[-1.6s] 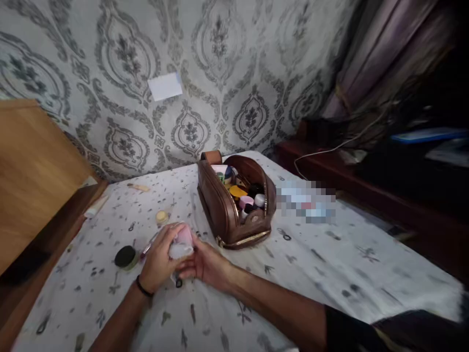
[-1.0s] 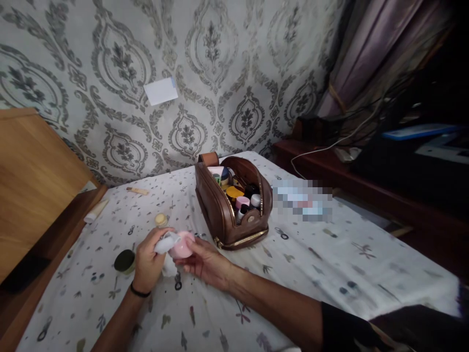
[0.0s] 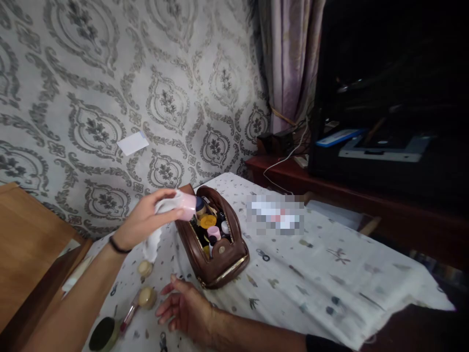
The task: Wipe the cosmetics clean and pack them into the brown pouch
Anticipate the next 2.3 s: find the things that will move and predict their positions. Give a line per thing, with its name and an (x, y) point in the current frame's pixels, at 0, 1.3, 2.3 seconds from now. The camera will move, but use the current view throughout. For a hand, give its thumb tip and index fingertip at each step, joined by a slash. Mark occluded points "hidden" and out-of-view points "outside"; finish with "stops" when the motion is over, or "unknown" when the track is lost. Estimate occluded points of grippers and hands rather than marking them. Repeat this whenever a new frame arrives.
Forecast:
pink round jar: (187, 206) (202, 208) (202, 209)
white wet wipe: (157, 225) (187, 215) (188, 217)
left hand: (182, 208)/(179, 196) (201, 211)/(203, 201) (200, 214)/(206, 203)

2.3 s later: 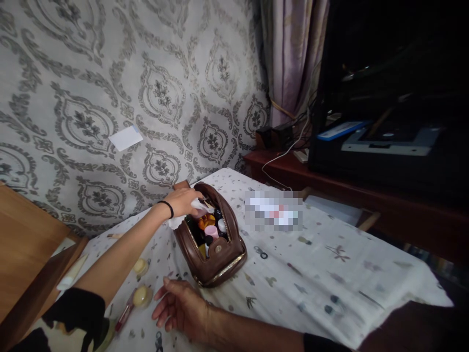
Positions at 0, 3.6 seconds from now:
left hand: (196, 212)/(202, 200) (176, 253)/(188, 234)

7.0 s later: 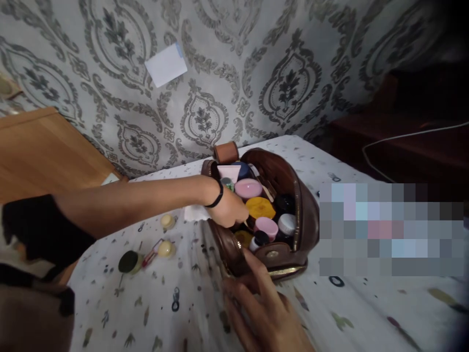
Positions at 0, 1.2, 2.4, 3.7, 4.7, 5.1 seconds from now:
white wet wipe: (196, 212) hidden (173, 323) (158, 295) (158, 288) (177, 330)
green jar with dark lid: (130, 262) (127, 267) outside (168, 340) (157, 331) (167, 320)
left hand: (229, 215)/(228, 228) (126, 273)/(131, 248) (179, 322)/(197, 306) (162, 301)/(169, 275) (156, 274)/(179, 254) (165, 293)/(174, 255)
right hand: (241, 298)/(223, 286) (194, 332)/(184, 324) outside/(164, 323) (175, 336)/(171, 296) (160, 347)/(177, 287) (164, 332)/(178, 281)

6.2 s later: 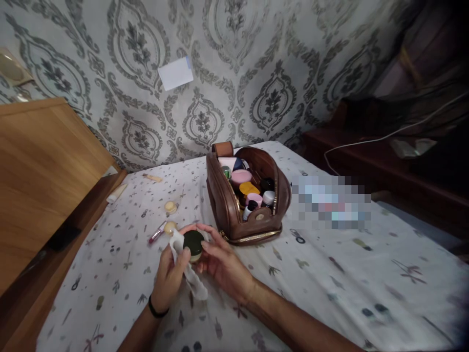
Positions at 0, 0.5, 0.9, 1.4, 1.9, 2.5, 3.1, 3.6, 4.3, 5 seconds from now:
white wet wipe: (187, 269) (168, 234) (186, 259) (188, 281) (186, 259) (167, 233) (216, 191) (213, 190) (212, 201) (211, 198)
green jar with dark lid: (193, 245) (185, 269) (193, 239) (196, 251) (198, 245) (190, 217) (244, 176) (240, 186) hidden hidden
left hand: (189, 243)/(193, 236) (171, 225)/(185, 238) (188, 244)/(182, 223) (197, 265)/(196, 230) (191, 262)/(194, 236) (186, 223)/(185, 197) (243, 180)/(234, 163) (240, 186)/(235, 174) (231, 199)/(234, 188) (232, 196)/(233, 189)
right hand: (202, 242)/(197, 229) (193, 258)/(186, 241) (197, 247)/(193, 232) (199, 246)/(199, 244) (197, 254)/(197, 238) (213, 240)/(215, 213) (222, 242)/(243, 209) (209, 247)/(236, 210) (212, 250)/(237, 211) (212, 247)/(235, 210)

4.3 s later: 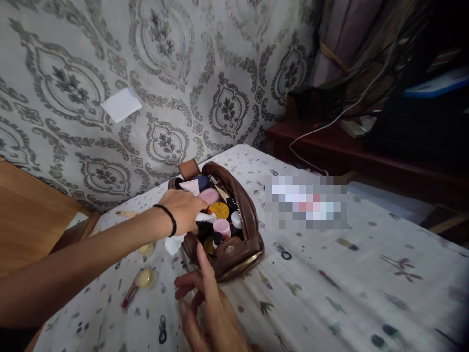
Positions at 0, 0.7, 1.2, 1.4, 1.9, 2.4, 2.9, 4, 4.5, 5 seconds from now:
white wet wipe: (177, 239) (175, 236) (166, 219) (163, 212) (158, 211) (131, 283) (176, 321) (156, 306) (157, 304) (163, 285)
cream tube with white cap: (84, 246) (84, 246) (84, 246) (84, 246) (84, 246) (84, 246) (84, 246) (82, 251) (108, 258) (150, 271)
right hand: (184, 307)/(201, 250) (185, 302)/(200, 248) (177, 308)/(194, 249) (177, 303)/(190, 250) (184, 303)/(196, 244) (182, 308)/(161, 288) (165, 302)/(167, 282) (149, 286)/(164, 299) (155, 298)/(152, 288) (155, 272)/(148, 281)

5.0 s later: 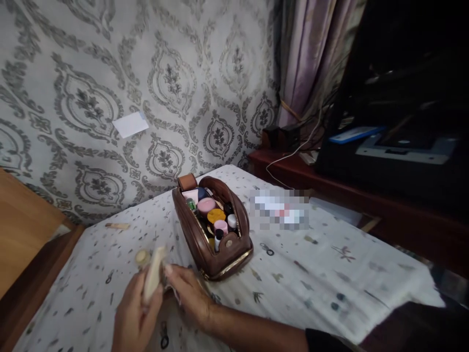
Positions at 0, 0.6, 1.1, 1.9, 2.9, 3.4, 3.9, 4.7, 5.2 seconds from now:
white wet wipe: (170, 283) (167, 296) (167, 302) (154, 291) (171, 315) (155, 309) (169, 331) (144, 307) (164, 321)
cream tube with white cap: (154, 274) (181, 284) (178, 289) (176, 300) (173, 287) (170, 294) (170, 286) (172, 317) (170, 294)
left hand: (157, 287)/(156, 268) (167, 293)/(166, 269) (167, 306)/(173, 288) (156, 293)/(158, 269) (174, 325)/(184, 299) (159, 308)/(163, 285) (173, 327)/(177, 314) (150, 302)/(152, 290) (171, 317)/(175, 304)
right hand: (165, 268)/(154, 283) (175, 259)/(166, 272) (180, 257)/(165, 277) (169, 270)/(158, 287) (171, 267)/(167, 270) (163, 278)/(163, 277) (170, 270)/(170, 270) (155, 290)/(152, 310) (167, 272)/(164, 274)

